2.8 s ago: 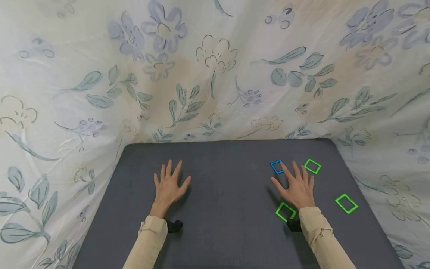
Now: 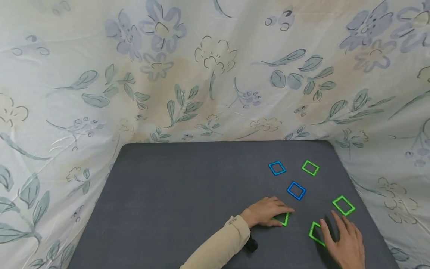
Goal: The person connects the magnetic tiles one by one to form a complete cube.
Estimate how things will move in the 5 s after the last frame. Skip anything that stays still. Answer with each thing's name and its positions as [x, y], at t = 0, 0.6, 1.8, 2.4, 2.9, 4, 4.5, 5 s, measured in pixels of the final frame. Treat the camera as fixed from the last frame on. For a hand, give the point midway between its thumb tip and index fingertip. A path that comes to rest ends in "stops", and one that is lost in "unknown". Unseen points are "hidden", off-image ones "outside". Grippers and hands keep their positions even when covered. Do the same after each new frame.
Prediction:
green square magnetic tile: [282, 217] [237, 197] [219, 195] stops
green square magnetic tile: [318, 234] [318, 234] [320, 232] [320, 233] [309, 202] [227, 189] [226, 192] [227, 194]
left hand: [292, 220] [247, 197] [222, 196] stops
right hand: [332, 217] [335, 219] [321, 237] [322, 235] [309, 203] [228, 190] [227, 192] [227, 196]

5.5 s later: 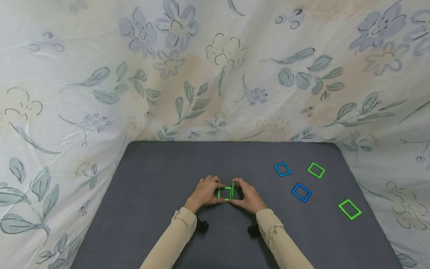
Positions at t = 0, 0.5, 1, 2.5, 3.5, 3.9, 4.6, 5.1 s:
blue square magnetic tile: [302, 192] [302, 192] [302, 192] [302, 192] [302, 192] [302, 192] [300, 193] [289, 180]
right hand: [232, 192] [231, 193] [232, 190] [276, 187] [305, 193] [305, 194] [303, 195] [290, 181]

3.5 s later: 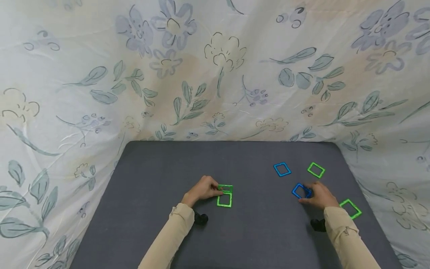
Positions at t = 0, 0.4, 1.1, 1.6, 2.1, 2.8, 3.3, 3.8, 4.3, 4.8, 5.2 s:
blue square magnetic tile: [302, 192] [302, 192] [300, 193] [289, 180] [256, 181] [233, 191] [231, 195] stops
left hand: [223, 195] [224, 195] [224, 195] [224, 195] [224, 195] [223, 195] [223, 195] [224, 194] [224, 195] [224, 194] [235, 188]
right hand: [305, 193] [305, 193] [303, 195] [290, 181] [256, 183] [232, 191] [230, 195] [231, 198] stops

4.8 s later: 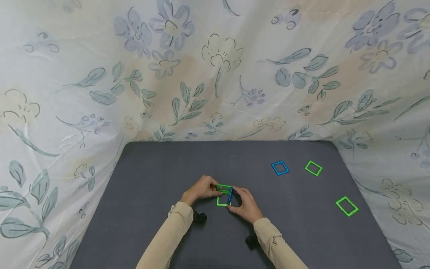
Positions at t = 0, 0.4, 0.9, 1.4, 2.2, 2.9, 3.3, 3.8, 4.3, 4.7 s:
green square magnetic tile: [224, 189] [223, 192] [224, 192] [224, 191] [220, 195] [223, 200] stops
green square magnetic tile: [347, 206] [347, 206] [347, 206] [347, 206] [347, 206] [347, 206] [347, 206] [345, 205] [342, 201] [340, 197]
left hand: [223, 194] [234, 187] [235, 190] [236, 189] [230, 188] stops
right hand: [231, 198] [232, 198] [232, 199] [231, 199] [261, 187] [337, 187] [343, 196] [344, 203] unknown

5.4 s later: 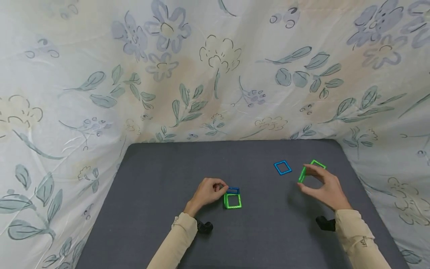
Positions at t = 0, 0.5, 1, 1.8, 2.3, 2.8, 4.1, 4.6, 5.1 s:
blue square magnetic tile: [233, 191] [233, 191] [233, 191] [232, 194] [233, 194] [232, 193] [231, 191] [226, 191] [224, 193]
green square magnetic tile: [303, 175] [255, 193] [244, 194] [239, 200] [240, 202] [239, 201] [238, 198] [236, 193] [232, 192]
right hand: [303, 177] [256, 193] [245, 194] [239, 199] [240, 202] [239, 202] [239, 200] [238, 197] [237, 193]

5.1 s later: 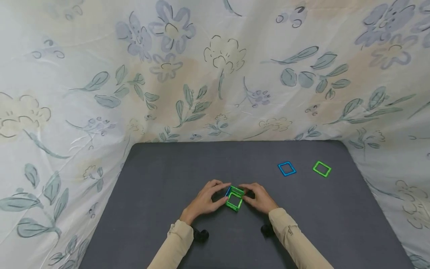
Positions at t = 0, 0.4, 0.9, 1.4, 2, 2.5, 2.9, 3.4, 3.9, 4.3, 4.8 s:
light blue square magnetic tile: [287, 169] [287, 169] [287, 169] [287, 169] [285, 168] [284, 170] [282, 170] [261, 184] [243, 194] stops
right hand: [241, 193] [240, 192] [263, 181] [292, 168] [289, 172] [288, 170] [285, 170] [263, 184] [244, 195] [241, 197] [240, 198]

